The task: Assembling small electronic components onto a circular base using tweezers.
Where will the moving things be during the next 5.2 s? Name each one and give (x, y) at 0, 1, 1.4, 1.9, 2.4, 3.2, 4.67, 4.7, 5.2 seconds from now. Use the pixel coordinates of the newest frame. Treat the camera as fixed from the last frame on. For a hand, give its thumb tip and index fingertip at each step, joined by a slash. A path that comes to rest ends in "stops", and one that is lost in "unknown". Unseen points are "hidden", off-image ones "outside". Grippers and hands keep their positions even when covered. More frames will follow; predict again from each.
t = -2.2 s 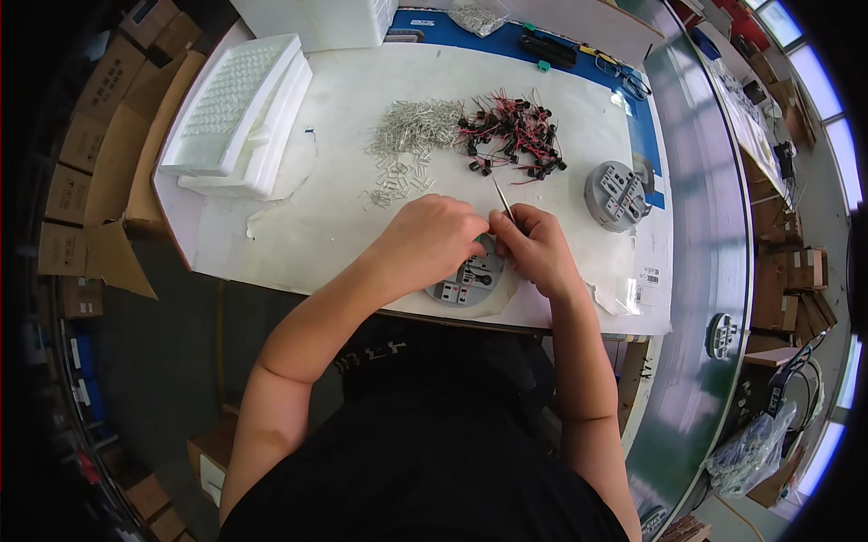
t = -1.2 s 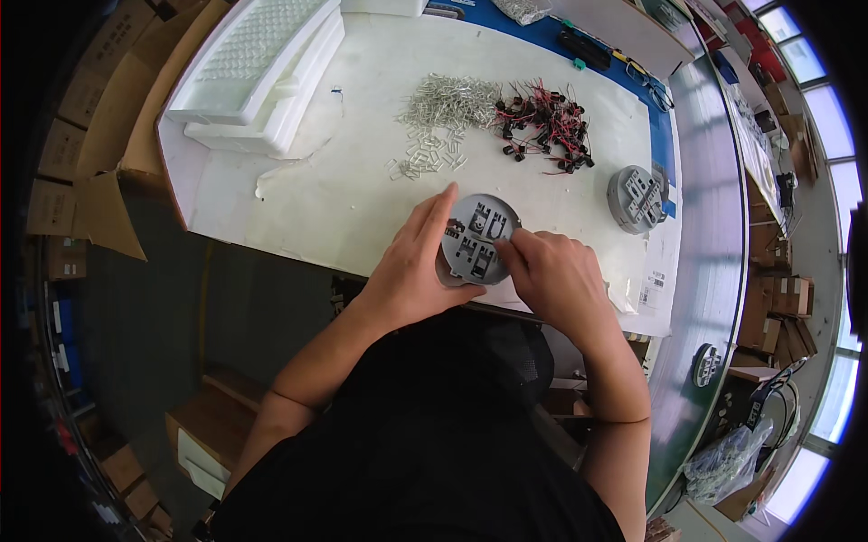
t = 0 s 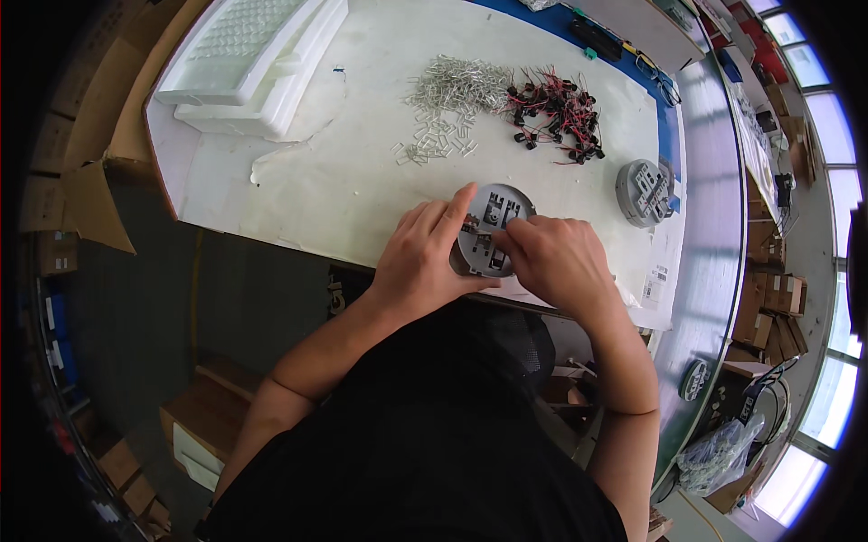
metal tweezers: (491, 232) (489, 233) (490, 230) hidden hidden hidden (535, 151) (534, 151) (545, 173)
small green cap tool: hidden hidden hidden hidden (457, 218) (438, 199) (481, 189) stops
round gray plastic base: (494, 230) (496, 233) (499, 233) (507, 220) (748, 217) (728, 368) stops
round gray plastic base: (647, 190) (647, 190) (647, 190) (647, 190) (640, 188) (631, 186) (504, 228) stops
left hand: (490, 279)/(474, 183) (494, 280)/(473, 182) (494, 277)/(471, 177) (463, 265)/(461, 183) (454, 223)/(466, 210) (443, 218)/(453, 205) (493, 275)/(496, 195) stops
right hand: (501, 237)/(522, 246) (503, 251)/(522, 258) (502, 241)/(524, 248) (494, 247)/(514, 243) (667, 228)/(692, 217) (659, 208)/(662, 230) (518, 168)/(525, 156) (521, 168)/(529, 158) (527, 194)/(535, 200)

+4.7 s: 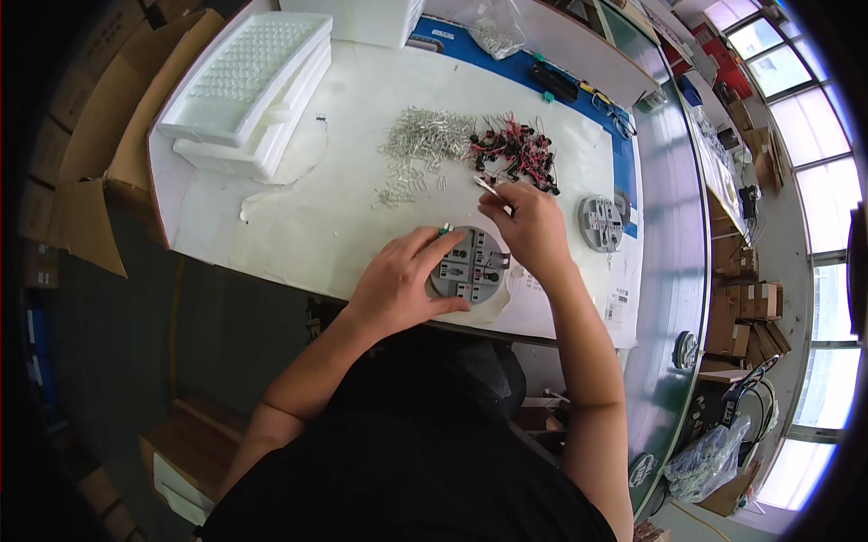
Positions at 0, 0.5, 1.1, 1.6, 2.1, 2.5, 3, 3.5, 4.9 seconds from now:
metal tweezers: (494, 194) (505, 213) (495, 222) (493, 228) (488, 228) (489, 228) (506, 222) (495, 219) (463, 270)
small green cap tool: (443, 230) (443, 235) (441, 238) (445, 238) (444, 234) (444, 234) (452, 241) (474, 255) hidden
round gray plastic base: (467, 266) (465, 270) (464, 273) (464, 280) (462, 282) (462, 281) (465, 282) (463, 286) (469, 264)
left hand: (460, 308)/(459, 235) (459, 308)/(457, 238) (454, 309)/(457, 243) (451, 286)/(458, 245) (447, 280)/(458, 241) (448, 281)/(458, 243) (457, 254)/(456, 235) (470, 267)/(474, 251) (460, 307)/(447, 224)
right hand: (482, 210)/(490, 200) (488, 233)/(497, 238) (483, 244)/(496, 251) (475, 252)/(485, 257) (473, 256)/(481, 257) (475, 256)/(481, 257) (487, 235)/(480, 248) (487, 232)/(480, 245) (475, 275)/(498, 289)

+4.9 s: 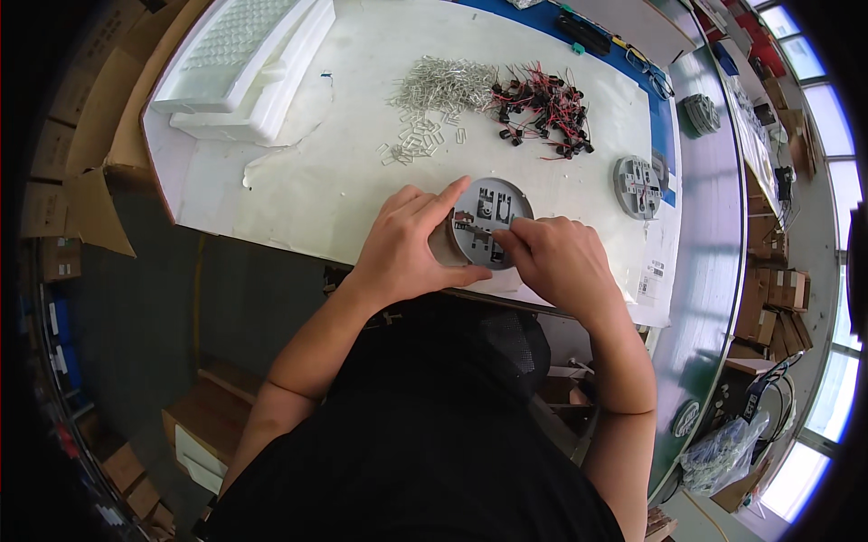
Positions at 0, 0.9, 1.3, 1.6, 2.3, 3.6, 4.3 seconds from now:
round gray plastic base: (491, 224) (491, 223) (491, 223) (489, 220) (489, 223) (508, 226) hidden
left hand: (481, 272)/(466, 178) (482, 276)/(469, 177) (480, 277)/(470, 178) (478, 277)/(469, 178) (482, 279)/(469, 179) (444, 236)/(450, 203) (417, 210)/(428, 192)
right hand: (498, 236)/(523, 252) (498, 233)/(520, 249) (496, 234)/(514, 251) (497, 238)/(508, 252) (497, 237)/(506, 247) (485, 271)/(501, 238) (733, 292)/(749, 308)

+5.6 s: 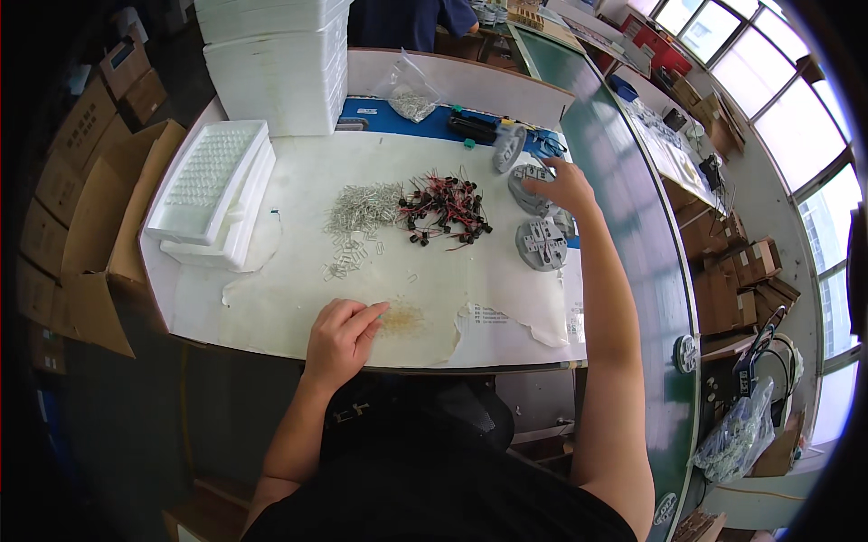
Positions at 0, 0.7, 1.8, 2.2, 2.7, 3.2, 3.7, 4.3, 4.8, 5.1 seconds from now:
metal tweezers: hidden hidden (443, 255) (415, 272) (412, 275) (443, 256) (445, 259) (465, 263) (463, 261) (421, 233)
small green cap tool: hidden (368, 319) (368, 313) (368, 311) (355, 309) (402, 306) (400, 307) (411, 296) hidden hidden
round gray plastic base: (509, 146) (462, 140) (397, 337) (381, 328) (372, 325) (414, 323) (413, 324) (413, 326) stops
left hand: (380, 321)/(384, 307) (376, 324)/(373, 300) (402, 348)/(396, 291) (378, 355)/(376, 294) (369, 365)/(366, 294) (414, 358)/(406, 288) (408, 357)/(406, 291) (409, 305)/(410, 285) (412, 314)/(409, 301) (419, 316)/(414, 299)
right hand: (524, 181)/(543, 161) (485, 144)/(487, 141) (428, 267)/(431, 260) (422, 295)/(431, 289) (418, 295)/(424, 290) (427, 289)/(430, 275) (427, 292)/(437, 284) (440, 269)/(438, 280) (439, 266)/(438, 273) (427, 243)/(434, 234)

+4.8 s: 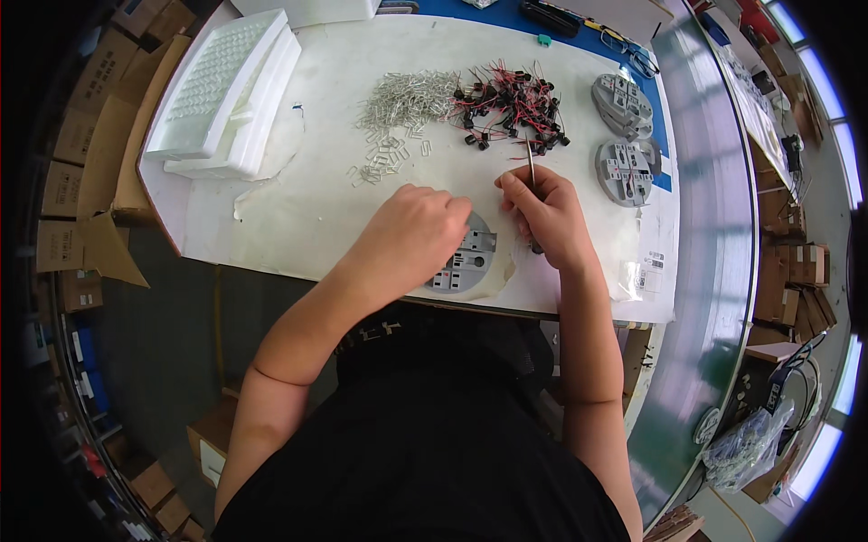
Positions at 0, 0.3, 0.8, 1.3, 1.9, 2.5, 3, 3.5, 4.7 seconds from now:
metal tweezers: (530, 173) (480, 132) (550, 216) (531, 240) (496, 250) (524, 245) (555, 240) (489, 234) (459, 236)
round gray plastic base: (458, 253) (458, 252) (445, 251) (445, 251) (457, 245) (457, 246) (451, 249) (445, 249) (453, 230)
small black component with red and black wires: (471, 140) (473, 141) (494, 219) (477, 252) (482, 257) (482, 257) (479, 259) hidden hidden
left hand: (460, 231)/(458, 215) (468, 234)/(465, 213) (477, 241)/(477, 199) (464, 259)/(459, 255) (463, 254)/(452, 247) (470, 256)/(456, 240) (474, 270)/(478, 198) (451, 295)/(442, 187) (466, 282)/(441, 185)
right hand: (500, 175)/(498, 183) (487, 145)/(497, 136) (497, 235)/(505, 214) (483, 263)/(482, 246) (495, 264)/(497, 254) (515, 232)/(504, 247) (586, 224)/(519, 246) (499, 240)/(533, 257) (469, 241)/(500, 255)

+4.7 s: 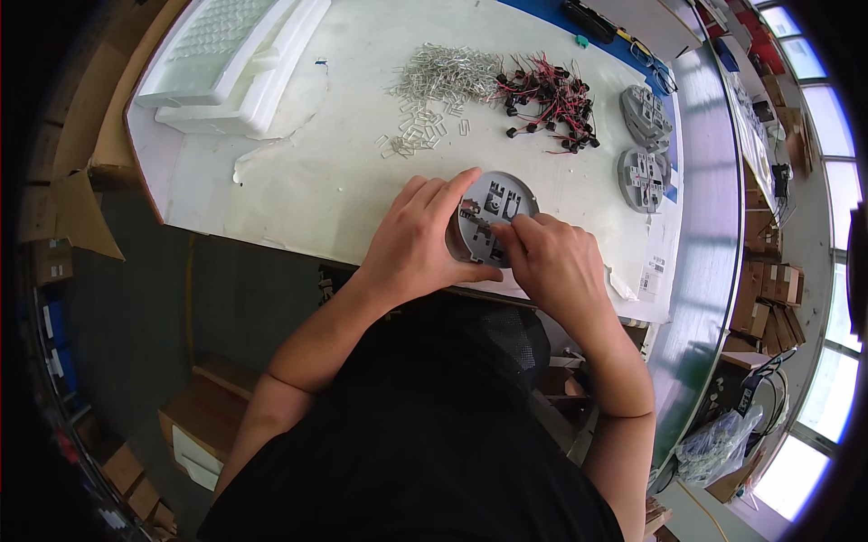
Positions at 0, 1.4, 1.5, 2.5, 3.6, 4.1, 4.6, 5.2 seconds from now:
metal tweezers: (486, 224) (480, 218) (480, 218) hidden (664, 218) (489, 102) (505, 92) (549, 159)
small green cap tool: hidden hidden hidden (490, 234) (467, 208) hidden hidden hidden
round gray plastic base: (642, 179) (642, 179) (642, 179) (642, 179) (600, 214) (497, 224) (492, 226) (503, 227)
round gray plastic base: (495, 218) (494, 219) (494, 219) (656, 237) (724, 368) stops
left hand: (489, 271)/(478, 169) (495, 275)/(477, 170) (495, 275)/(476, 170) (480, 233)/(511, 204) (474, 227)/(479, 194) (489, 269)/(492, 188) (493, 275)/(495, 189) (501, 275)/(492, 190)
right hand: (498, 230)/(524, 246) (496, 226)/(517, 243) (496, 227)/(518, 243) (634, 243)/(644, 217) (620, 225)/(628, 223) (479, 130)/(491, 130) (489, 132)/(497, 127) (525, 199)/(540, 179)

